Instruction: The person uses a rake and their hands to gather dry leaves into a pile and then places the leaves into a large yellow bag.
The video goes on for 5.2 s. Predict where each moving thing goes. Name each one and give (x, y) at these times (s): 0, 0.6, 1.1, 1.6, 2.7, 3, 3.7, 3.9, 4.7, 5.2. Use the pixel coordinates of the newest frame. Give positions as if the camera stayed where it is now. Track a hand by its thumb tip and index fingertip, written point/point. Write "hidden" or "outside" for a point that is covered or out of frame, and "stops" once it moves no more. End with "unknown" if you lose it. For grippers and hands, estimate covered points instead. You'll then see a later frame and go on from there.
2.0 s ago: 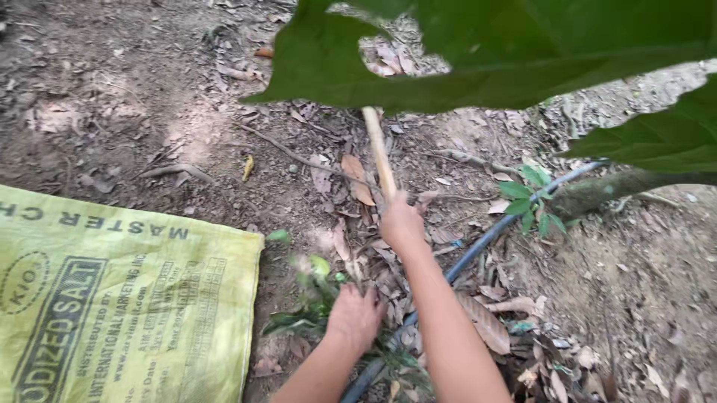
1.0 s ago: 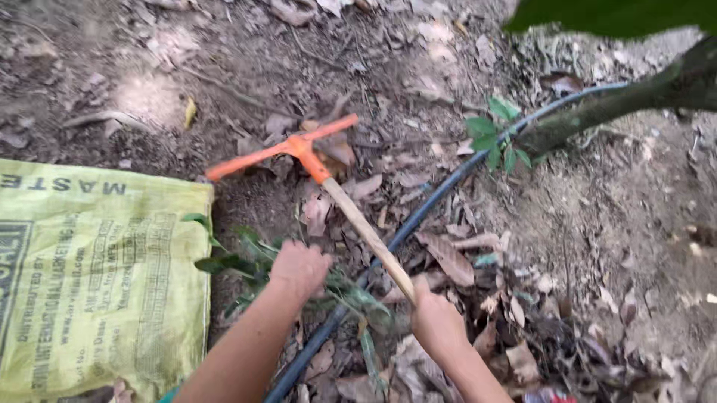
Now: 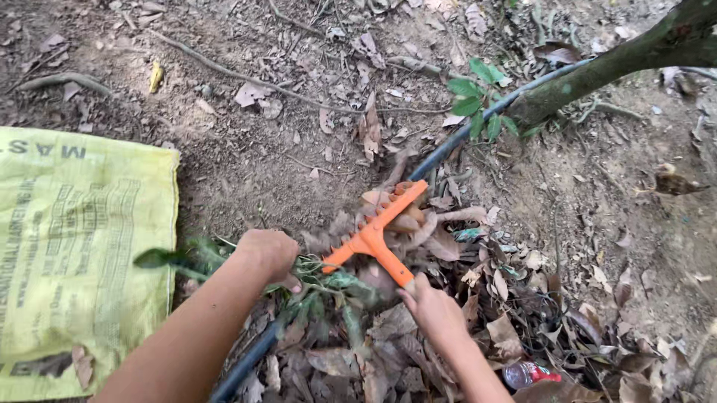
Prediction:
orange rake with wooden handle: (406, 280) (448, 225) (371, 259) (365, 285) (327, 272) (315, 272) (244, 270) (231, 266) (263, 265) (322, 262)
large yellow sack: (73, 263) (73, 263) (73, 263) outside outside outside (40, 177) (66, 217) (151, 197) (151, 197)
small plant with narrow striped leaves: (280, 280) (359, 314) (391, 296) stops
small clump of brown dry leaves: (387, 218) (422, 146) (356, 186) (350, 214) (306, 214) (318, 175) (195, 173) (183, 170) (211, 183) (275, 173)
left hand: (296, 297)/(280, 269) (349, 345)/(335, 290) (194, 277)/(237, 263) (194, 221)/(194, 221) (91, 239)/(72, 217) (57, 272)/(43, 214) (147, 260)/(154, 252) (170, 310)/(177, 291) outside (201, 209)/(204, 190)
right hand: (401, 293)/(421, 289) (435, 244)/(462, 246) (364, 274)/(391, 270) (356, 293)/(381, 296) (318, 284)/(345, 282) (306, 279)/(332, 276) (227, 282)/(262, 274) (217, 277)/(254, 273) (244, 279)/(279, 275) (305, 270)/(334, 267)

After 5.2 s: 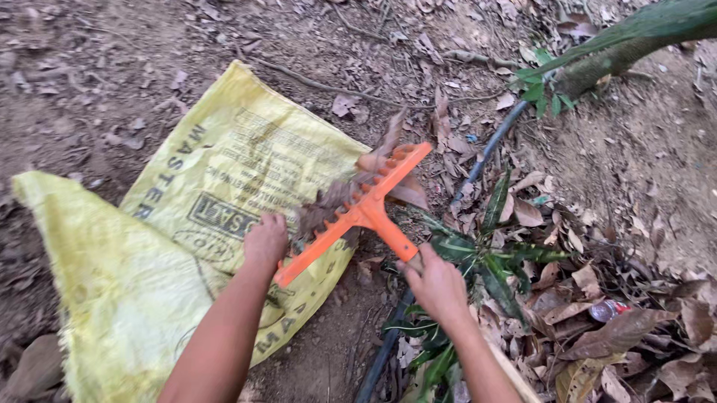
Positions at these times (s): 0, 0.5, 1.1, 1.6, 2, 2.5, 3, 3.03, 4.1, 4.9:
orange rake with wooden handle: (411, 255) (413, 243) (382, 246) (335, 312) (349, 329) (330, 320) (343, 315) (342, 309) (395, 260) (89, 310)
small clump of brown dry leaves: (358, 190) (366, 178) (322, 167) (280, 173) (293, 151) (278, 160) (172, 213) (169, 215) (182, 198) (182, 198)
left hand: (279, 232)/(276, 215) (288, 194)/(273, 169) (230, 224)/(227, 213) (216, 234)/(224, 238) (187, 221)/(169, 216) (252, 179)/(258, 186) (192, 183)/(159, 172) (195, 181)/(172, 171) (252, 215)/(273, 245) (105, 296)/(102, 255)
right hand: (400, 264)/(420, 258) (403, 256)/(422, 249) (372, 251)/(392, 237) (337, 307)/(356, 284) (350, 323)/(366, 300) (349, 309)/(344, 293) (357, 306)/(356, 289) (358, 298)/(356, 284) (396, 262)/(392, 233) (133, 278)/(123, 264)

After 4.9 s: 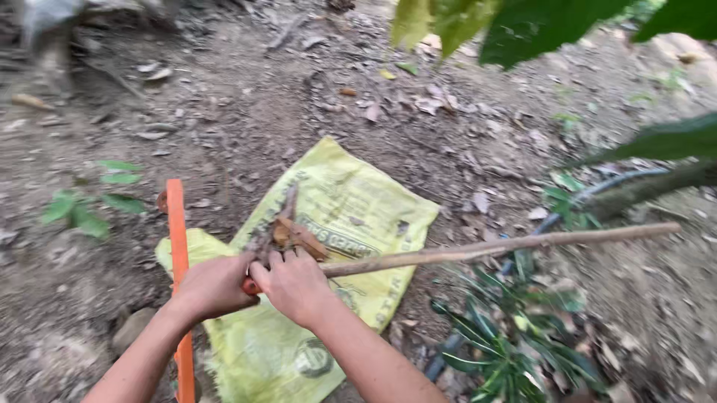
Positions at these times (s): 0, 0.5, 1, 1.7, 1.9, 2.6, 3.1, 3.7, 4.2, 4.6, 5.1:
orange rake with wooden handle: (258, 284) (102, 261) (186, 218) stops
left hand: (249, 288)/(249, 264) (119, 285)/(103, 263) (333, 303)/(329, 276) (388, 384)/(409, 365) outside/(421, 390) outside outside unknown
right hand: (273, 276)/(267, 268) (359, 298)/(367, 271) (400, 320)/(422, 304) (407, 337)/(434, 307) outside outside unknown

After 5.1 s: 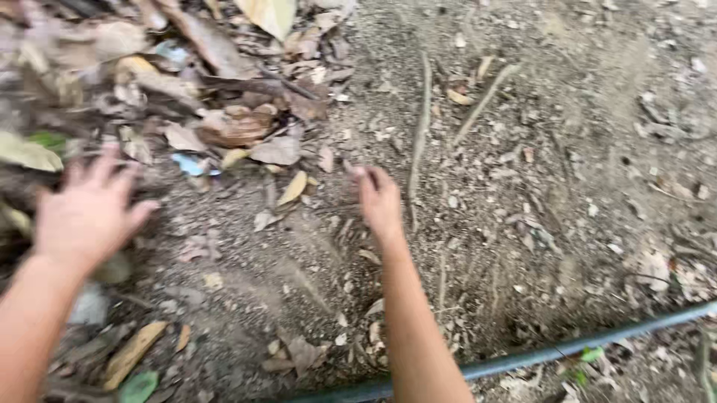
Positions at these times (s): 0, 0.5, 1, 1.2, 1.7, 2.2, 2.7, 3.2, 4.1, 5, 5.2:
large handful of dry leaves: hidden hidden hidden (223, 221) (225, 195) (71, 257) outside hidden outside outside outside
left hand: (158, 207)/(132, 162) (239, 242)/(274, 229) (69, 260)/(87, 232) (119, 212)/(67, 175) (62, 204)/(38, 168) outside outside unknown
right hand: (360, 171)/(359, 167) (355, 178)/(352, 173) (321, 181)/(357, 147) (265, 220)/(280, 178) (286, 165)/(296, 146) (7, 264)/(121, 200) outside unknown

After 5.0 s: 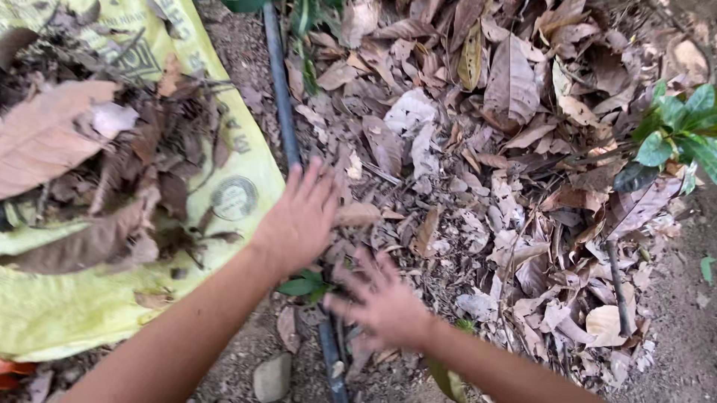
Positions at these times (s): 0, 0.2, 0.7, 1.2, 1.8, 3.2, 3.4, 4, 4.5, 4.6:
dark stick: (618, 285) (618, 285) (618, 285) (618, 285) (618, 285) (618, 285) (618, 285) (618, 285) (632, 304) (618, 310)
left hand: (329, 232)/(332, 184) (374, 330)/(365, 258) (363, 271)/(369, 240) (229, 249)/(228, 232) (192, 256)/(194, 230) (467, 251)/(483, 235) (457, 217)/(462, 184) (515, 269)/(502, 261) (459, 258)/(456, 246) (458, 258)/(454, 247)
right hand: (356, 351)/(329, 296) (400, 347)/(368, 322) (436, 204)/(448, 166) (355, 233)/(338, 227) (275, 225)/(256, 209) (572, 298)/(587, 289) (590, 313)/(610, 325) (532, 271)/(524, 264) (616, 322)/(665, 325) (614, 320)/(659, 323)

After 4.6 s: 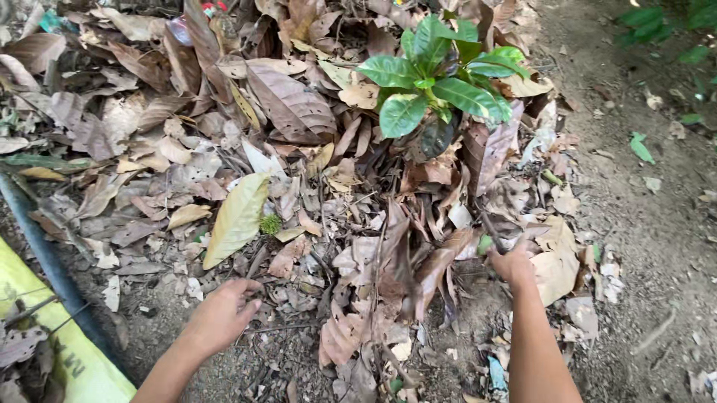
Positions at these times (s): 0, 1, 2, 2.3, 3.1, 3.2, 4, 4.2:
dark stick: (493, 233) (34, 268) outside stops
handful of long brown dry leaves: hidden hidden (346, 294) (310, 296) (151, 376) outside outside outside
thin pale twig: hidden hidden hidden hidden (300, 259) (295, 286) (26, 299) (47, 322)
left hand: (259, 303)/(257, 287) outside (165, 346)/(174, 326) (305, 338)/(259, 280) outside/(71, 396) outside unknown
right hand: (488, 251)/(528, 231) outside (348, 242)/(371, 232) (333, 281)/(324, 271) (317, 255)/(317, 247) (303, 288)/(303, 283) (19, 318)/(31, 299) outside

